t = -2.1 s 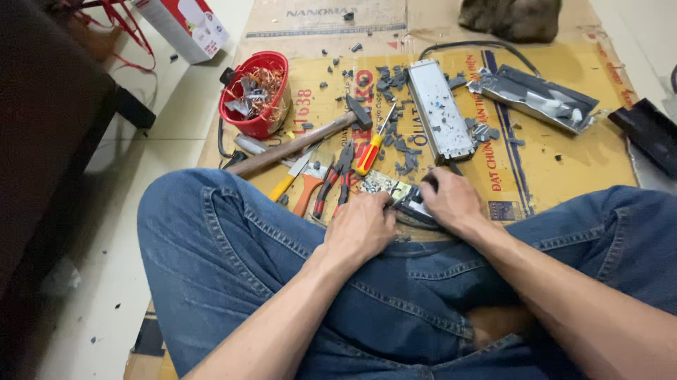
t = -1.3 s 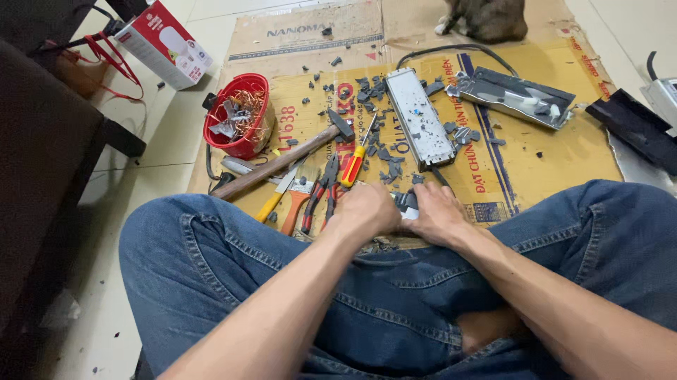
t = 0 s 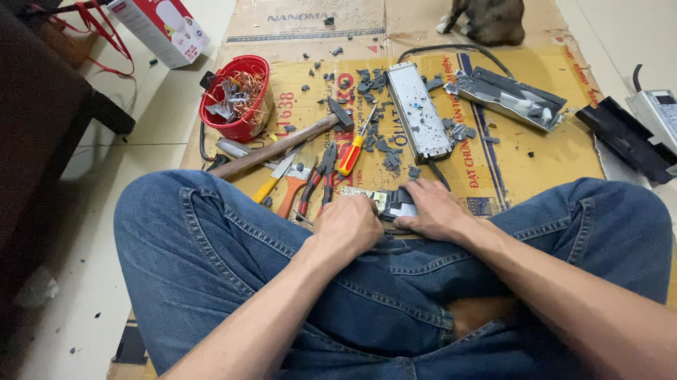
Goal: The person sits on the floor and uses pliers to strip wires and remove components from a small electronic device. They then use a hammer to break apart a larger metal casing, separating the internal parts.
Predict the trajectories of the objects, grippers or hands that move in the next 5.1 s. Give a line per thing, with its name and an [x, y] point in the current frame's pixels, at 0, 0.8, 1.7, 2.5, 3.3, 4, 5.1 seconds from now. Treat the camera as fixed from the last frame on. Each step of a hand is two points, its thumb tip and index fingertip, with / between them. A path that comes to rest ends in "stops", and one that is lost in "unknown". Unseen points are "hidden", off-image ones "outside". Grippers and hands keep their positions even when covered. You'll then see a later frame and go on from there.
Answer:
circuit board with gray potting: [385, 203] [407, 204] [385, 201] hidden [389, 186] [408, 187] [391, 198]
left hand: [370, 219]/[377, 222] [392, 196]/[387, 206] [371, 215]/[376, 212] [402, 185]/[395, 201] [387, 200]/[394, 205] [396, 189]/[389, 193] [377, 202]/[383, 204]
right hand: [397, 220]/[399, 187] [403, 221]/[405, 190] [397, 195]/[404, 190] [398, 216]/[403, 196] [397, 208]/[414, 183] [402, 206]/[416, 186] [380, 213]/[405, 206]

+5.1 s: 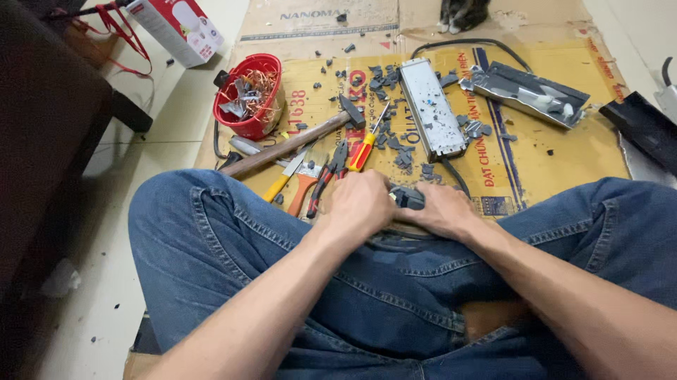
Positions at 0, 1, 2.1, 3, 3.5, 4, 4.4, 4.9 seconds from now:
left hand: [387, 201]/[394, 204] [388, 192]/[391, 196] [386, 195]/[394, 199] [403, 199]/[402, 192] [387, 182]/[376, 180] [380, 195]/[387, 193] [379, 182]/[375, 184] [382, 167]/[380, 174]

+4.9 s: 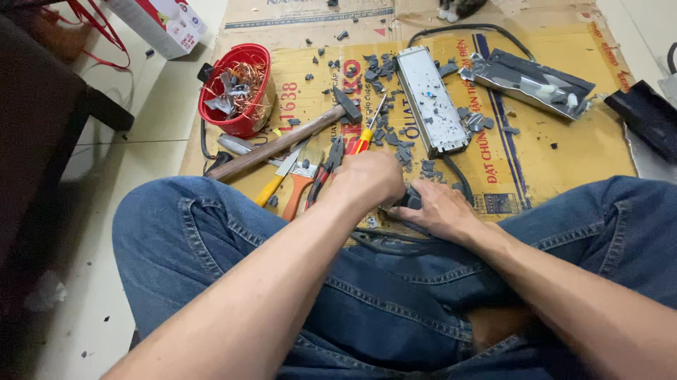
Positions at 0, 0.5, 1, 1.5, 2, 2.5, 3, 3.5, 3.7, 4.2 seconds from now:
left hand: [381, 167]/[378, 173] [381, 177]/[370, 178] [391, 199]/[397, 196] [384, 176]/[381, 181] [375, 170]/[375, 179] [391, 181]/[387, 183] [389, 195]/[388, 200] [384, 197]/[390, 194] [386, 193]/[393, 193] [392, 200]/[394, 192]
right hand: [391, 210]/[416, 205] [389, 209]/[413, 200] [392, 209]/[415, 196] [392, 211]/[415, 201] [394, 211]/[413, 202] [396, 211]/[410, 199] [400, 210]/[414, 194] [394, 212]/[416, 202] [393, 212]/[416, 203] [401, 187]/[409, 191]

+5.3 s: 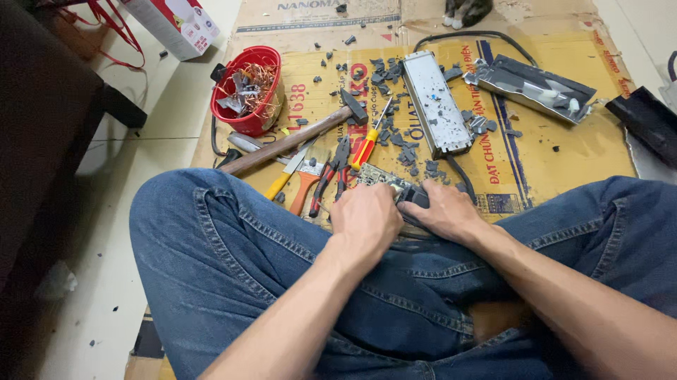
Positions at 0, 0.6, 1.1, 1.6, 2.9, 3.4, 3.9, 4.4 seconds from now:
left hand: [387, 204]/[392, 206] [402, 198]/[391, 197] [417, 172]/[404, 181] [402, 207]/[402, 210] [398, 204]/[403, 203] [379, 193]/[385, 189] [380, 198]/[391, 197] [379, 201]/[392, 197]
right hand: [404, 205]/[424, 202] [404, 203]/[426, 201] [409, 202]/[412, 188] [405, 205]/[424, 200] [402, 205]/[425, 200] [396, 195]/[420, 198] [396, 183]/[409, 196] [399, 181]/[414, 194]

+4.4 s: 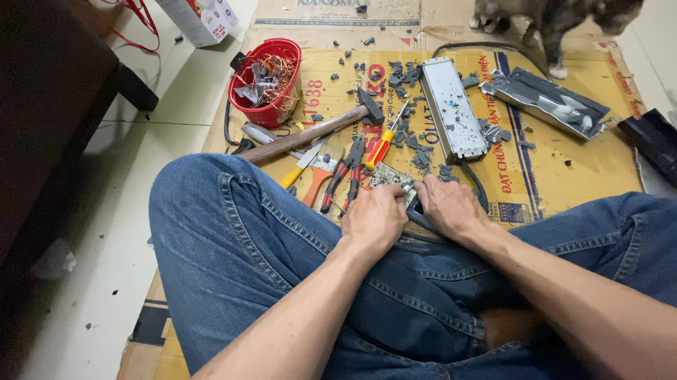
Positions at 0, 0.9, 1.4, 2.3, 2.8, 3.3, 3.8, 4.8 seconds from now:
circuit board with gray potting: [408, 194] [440, 171] [435, 175] [443, 175] [444, 173] [440, 171] [441, 166] [433, 156]
red and black pliers: [348, 171] [355, 165] [352, 165] [392, 171] [399, 170] [399, 198] [413, 191] [391, 184]
left hand: [398, 200]/[409, 198] [366, 179]/[335, 168] [345, 171]/[328, 161] [389, 181]/[385, 162] [386, 172]/[384, 170] [416, 204]/[409, 214] [439, 204]/[425, 211] [375, 169]/[395, 178]
right hand: [416, 182]/[428, 196] [434, 197]/[458, 181] [441, 201]/[437, 171] [435, 204]/[452, 196] [441, 199]/[454, 197] [436, 200]/[451, 191] [437, 179]/[453, 187] [408, 187]/[409, 166]

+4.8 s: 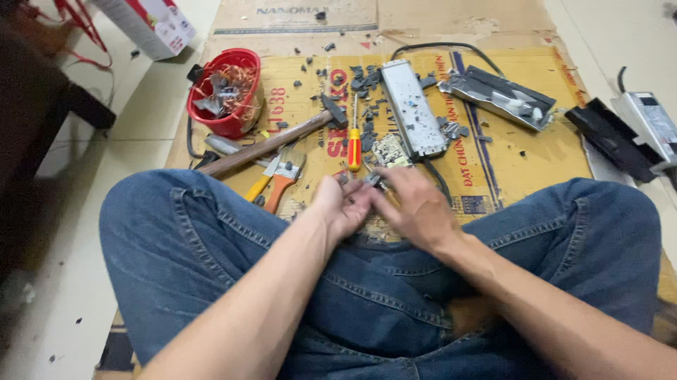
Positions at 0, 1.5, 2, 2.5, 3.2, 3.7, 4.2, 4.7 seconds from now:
circuit board with gray potting: [394, 158] [401, 172] [375, 193] [321, 147] [309, 144] stops
red and black pliers: [358, 188] [318, 172] [306, 204] stops
orange-handled paintbrush: [281, 182] [281, 182] [281, 182] hidden hidden hidden [272, 164] [292, 149]
small black component: hidden hidden hidden [406, 190] [395, 206] [394, 206] [413, 207] [431, 208]
left hand: [342, 174]/[362, 181] [328, 183]/[305, 179] [359, 200]/[360, 184] [316, 171]/[303, 164] [292, 147]/[285, 164] [287, 158]/[282, 182] [300, 154]/[281, 167] [313, 174]/[309, 156]
right hand: [372, 190]/[372, 169] [405, 199]/[422, 186] [375, 203]/[381, 185] [383, 197]/[393, 201] [383, 216]/[394, 212] [385, 214]/[392, 212] [407, 195]/[418, 180] [443, 185]/[440, 182]

